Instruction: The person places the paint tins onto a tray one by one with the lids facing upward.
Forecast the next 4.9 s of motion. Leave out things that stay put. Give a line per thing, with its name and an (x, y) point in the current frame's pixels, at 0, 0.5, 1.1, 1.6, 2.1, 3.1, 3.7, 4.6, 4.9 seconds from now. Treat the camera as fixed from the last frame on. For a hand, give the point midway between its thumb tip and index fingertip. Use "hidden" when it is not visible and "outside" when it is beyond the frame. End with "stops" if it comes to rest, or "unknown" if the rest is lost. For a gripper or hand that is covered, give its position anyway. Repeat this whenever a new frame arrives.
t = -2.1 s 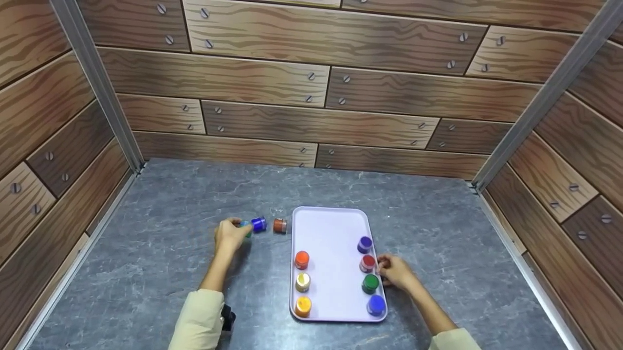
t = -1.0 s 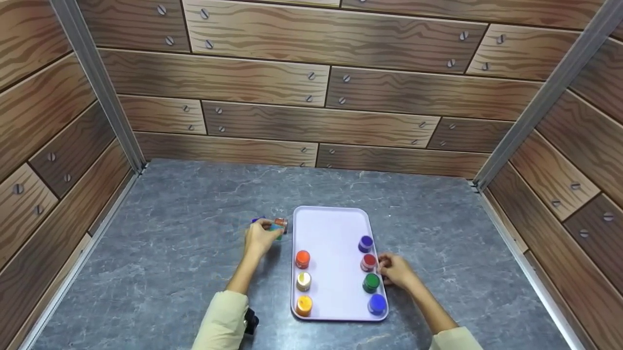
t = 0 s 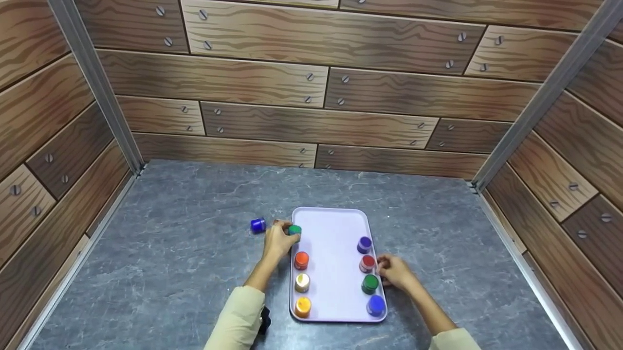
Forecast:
dark blue paint tin: (258, 226) (258, 226) (258, 226) (258, 226) (259, 225) (260, 225) (259, 224) (269, 230) (276, 233)
left hand: (305, 233) (312, 240) (312, 243) (308, 228) (283, 216) (273, 227) (272, 227) (283, 232) (291, 233)

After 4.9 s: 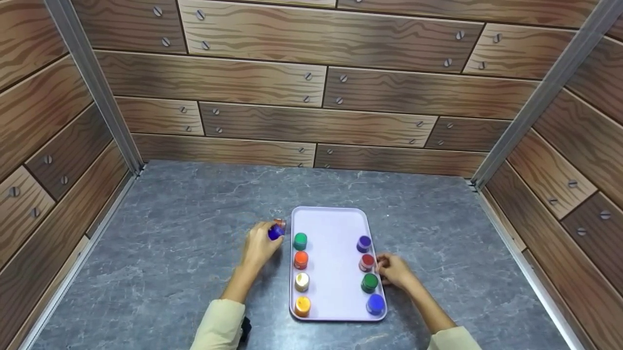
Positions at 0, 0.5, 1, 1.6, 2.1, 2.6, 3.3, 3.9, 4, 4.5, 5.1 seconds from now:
dark blue paint tin: (275, 232) (293, 240) (313, 255) (335, 274) (342, 287) (342, 297) (339, 305) stops
left hand: (290, 233) (308, 241) (326, 255) (348, 274) (353, 286) (351, 297) (347, 307) (342, 282) (335, 268) (301, 223) (292, 228)

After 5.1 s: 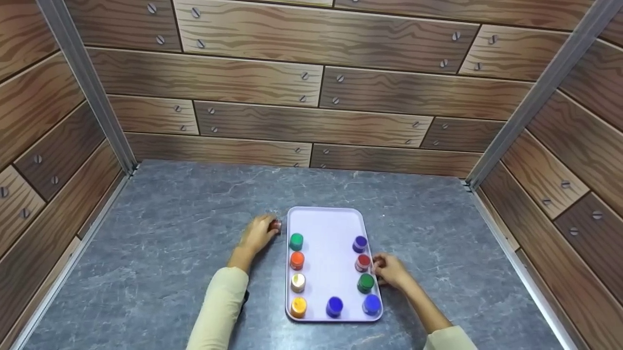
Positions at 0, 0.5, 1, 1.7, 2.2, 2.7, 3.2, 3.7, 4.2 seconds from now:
brown paint tin: (276, 226) (277, 227) (276, 228) (277, 231) (280, 232) (285, 235) (294, 244) (306, 255) (317, 266)
left hand: (287, 228) (289, 230) (288, 233) (289, 237) (292, 238) (298, 238) (307, 246) (318, 254) (329, 267)

